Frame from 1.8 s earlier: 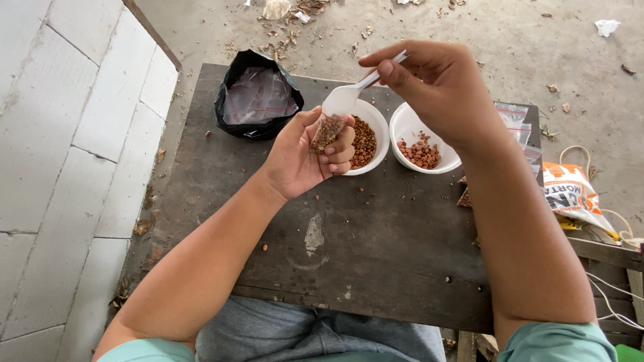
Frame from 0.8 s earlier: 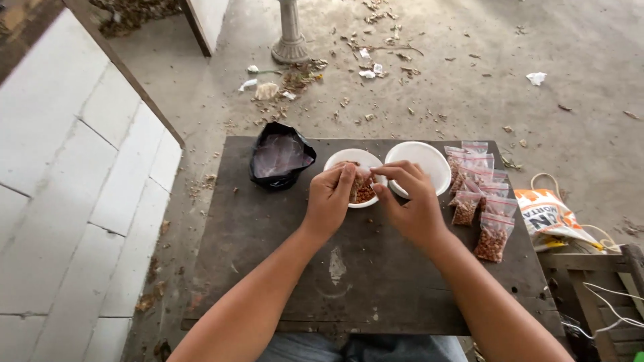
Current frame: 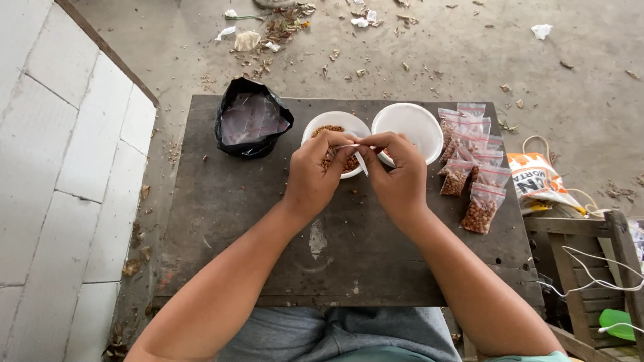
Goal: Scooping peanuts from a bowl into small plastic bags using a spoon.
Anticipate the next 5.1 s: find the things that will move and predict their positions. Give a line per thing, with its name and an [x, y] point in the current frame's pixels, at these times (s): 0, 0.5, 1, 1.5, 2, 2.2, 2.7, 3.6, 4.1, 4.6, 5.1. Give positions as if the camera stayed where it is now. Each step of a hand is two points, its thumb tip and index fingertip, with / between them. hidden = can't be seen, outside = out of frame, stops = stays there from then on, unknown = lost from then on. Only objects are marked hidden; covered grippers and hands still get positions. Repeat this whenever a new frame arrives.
small zip bag filled with peanuts: [344, 153] [346, 148] [340, 143] [330, 140] [328, 139] [335, 139] [352, 150] [361, 157] [361, 157] [362, 159] [396, 158]
left hand: [354, 143]/[356, 143] [355, 146]/[352, 144] [345, 142]/[346, 141] [338, 147]/[335, 123] [339, 137]/[333, 126] [347, 141]/[339, 124] [359, 159]/[362, 137] [358, 144]/[357, 141] [359, 147]/[355, 145] [365, 155]/[357, 151] [356, 143]/[348, 144]
right hand: [361, 144]/[359, 142] [363, 145]/[364, 146] [376, 136]/[370, 134] [381, 133]/[374, 133] [376, 136]/[371, 134] [362, 143]/[361, 139] [365, 143]/[370, 129] [371, 141]/[373, 146] [369, 142]/[373, 147] [365, 149]/[369, 152] [390, 150]/[394, 149]

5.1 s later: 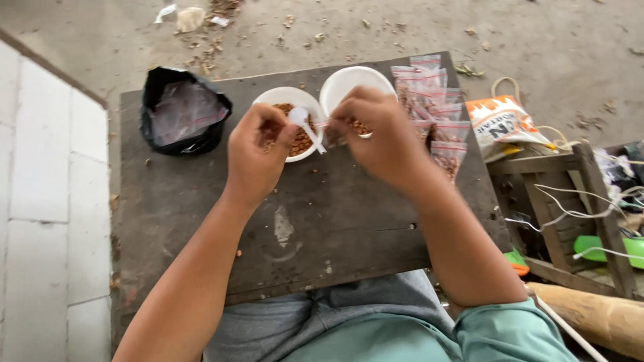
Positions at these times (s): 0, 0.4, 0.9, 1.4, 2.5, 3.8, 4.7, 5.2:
small zip bag filled with peanuts: [337, 132] [418, 120] [418, 115] stops
clear zip bag with red stripe: hidden hidden hidden hidden hidden [250, 117] [230, 116] [232, 113]
white bowl with a few reddish peanuts: [357, 102] [357, 102] [357, 102] [357, 102] [357, 102] [356, 106] [382, 119] [380, 115]
left hand: [294, 122]/[287, 124] [296, 129]/[286, 135] [283, 124]/[281, 131] [132, 84]/[142, 80] [185, 104]/[188, 104] [245, 111]/[249, 118] [221, 108]/[226, 104] [223, 108]/[225, 103]
right hand: [331, 123]/[334, 123] [423, 135]/[418, 143] [451, 61]/[441, 64] [321, 140]/[321, 140] [332, 128]/[329, 133] [360, 112]/[351, 97] [304, 148]/[303, 152] [328, 124]/[322, 128]

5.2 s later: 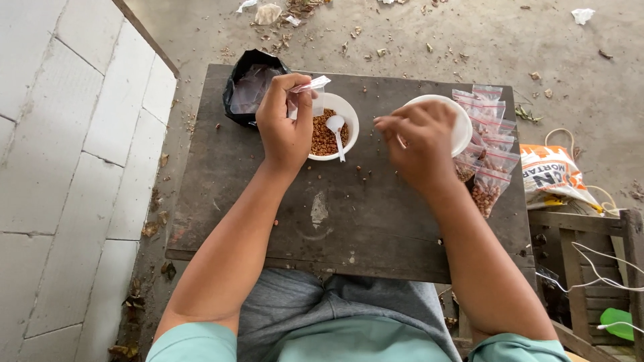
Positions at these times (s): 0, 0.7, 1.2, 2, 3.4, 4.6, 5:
white plastic spoon: [338, 136] [338, 136] [338, 136] [345, 119] [389, 134] stops
clear zip bag with red stripe: [310, 93] [308, 92] [309, 94] [316, 94] [363, 144] [374, 183] [386, 187]
white bowl with a few reddish peanuts: [435, 127] [425, 124] [398, 130] stops
left hand: [304, 87]/[308, 82] [304, 87]/[308, 83] [304, 88]/[308, 82] [311, 87]/[318, 83] [372, 134]/[366, 140] [383, 165]/[380, 171] [391, 160]/[380, 178]
right hand: [385, 124]/[379, 127] [379, 157]/[377, 126] [380, 163]/[366, 132] [371, 128]/[371, 126] [388, 149]/[392, 132] [390, 169]/[395, 173] [403, 156]/[403, 168]

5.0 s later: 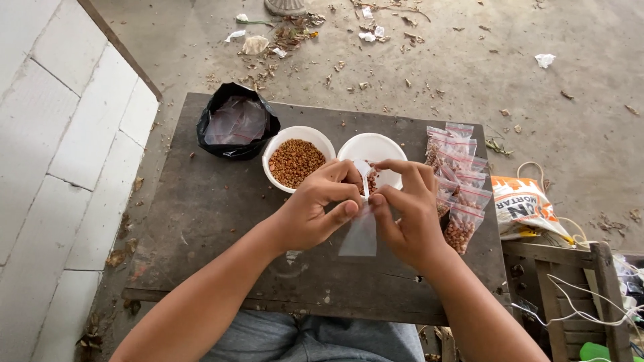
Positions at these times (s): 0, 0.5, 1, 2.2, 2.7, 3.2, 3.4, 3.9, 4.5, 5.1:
white plastic spoon: [364, 178] [364, 178] [364, 178] [364, 178] [365, 172] [365, 165] [372, 165] [381, 168] [399, 158] [379, 173]
clear zip bag with red stripe: [359, 229] [349, 218] [354, 214] [333, 176] [323, 167] [334, 174] [331, 172] [334, 173] [351, 198] [351, 196]
left hand: [363, 203]/[354, 220] [341, 174]/[370, 188] [355, 199]/[380, 207] [328, 163]/[348, 168] [316, 147]/[344, 156] [333, 153]/[353, 159] [330, 153]/[348, 158] [332, 155]/[354, 158] [346, 169]/[376, 196] [349, 165]/[375, 203]
right hand: [377, 197]/[378, 208] [375, 214]/[377, 221] [377, 220]/[370, 217] [402, 192]/[393, 179] [373, 195]/[370, 189] [375, 170]/[371, 165] [383, 165]/[378, 166] [399, 162]/[392, 162] [432, 146]/[422, 148] [396, 170]/[390, 165]

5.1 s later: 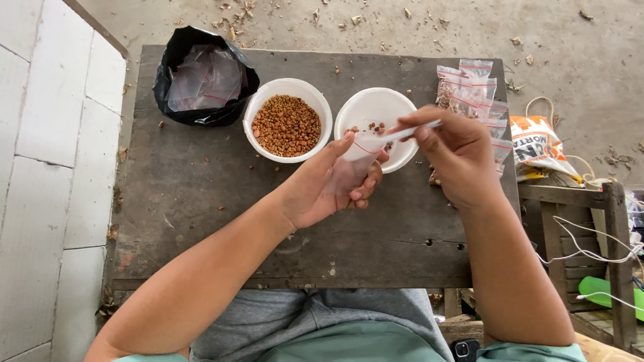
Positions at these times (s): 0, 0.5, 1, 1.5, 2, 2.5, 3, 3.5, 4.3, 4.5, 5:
white plastic spoon: [390, 138] [393, 122] [394, 130] [416, 114] [400, 128] [399, 127] [378, 136] [399, 126] [408, 118] [415, 114] [396, 130]
clear zip bag with red stripe: [353, 165] [349, 158] [349, 153] [347, 157] [358, 169] [354, 166] [347, 152] [344, 152] [347, 156] [353, 160] [355, 164]
left hand: [349, 126]/[382, 171] [340, 125]/[375, 156] [335, 125]/[382, 144] [327, 122]/[383, 150] [351, 134]/[392, 166] [344, 131]/[390, 163] [332, 122]/[379, 145] [329, 120]/[377, 143] [332, 129]/[381, 146] [343, 136]/[387, 153] [349, 138]/[391, 157]
right hand: [408, 129]/[399, 122] [407, 111]/[399, 121] [405, 116]/[398, 119] [453, 92]/[434, 92] [442, 108]/[423, 104] [443, 112]/[423, 104] [386, 143]/[378, 140] [417, 110]/[406, 112] [440, 100]/[421, 99] [453, 93]/[436, 94] [431, 114]/[411, 107]

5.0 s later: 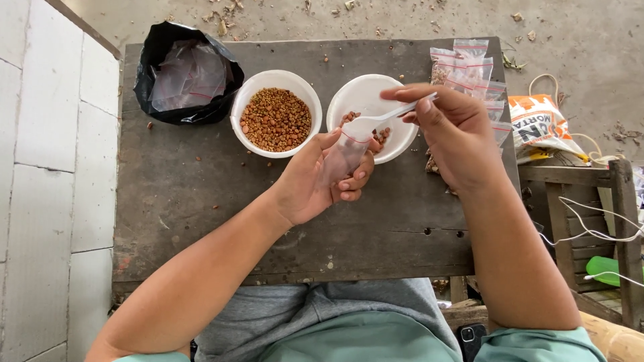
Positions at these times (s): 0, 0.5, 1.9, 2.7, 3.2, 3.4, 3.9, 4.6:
white plastic spoon: [382, 118] [407, 102] [385, 118] [384, 120] [408, 98] [405, 102] [382, 123] [376, 115]
clear zip bag with red stripe: [344, 155] [336, 145] [343, 153] [330, 141] [337, 146] [345, 153] [344, 155] [332, 142]
left hand: [337, 129]/[381, 147] [328, 122]/[366, 138] [338, 122]/[372, 165] [318, 116]/[362, 129] [327, 122]/[372, 137] [344, 132]/[377, 153] [336, 125]/[368, 164] [321, 117]/[363, 131]
right hand: [418, 99]/[398, 92] [440, 80]/[425, 85] [424, 101]/[404, 96] [401, 102]/[390, 104] [444, 74]/[428, 80] [442, 78]/[428, 82] [413, 105]/[392, 95] [387, 121]/[375, 114]

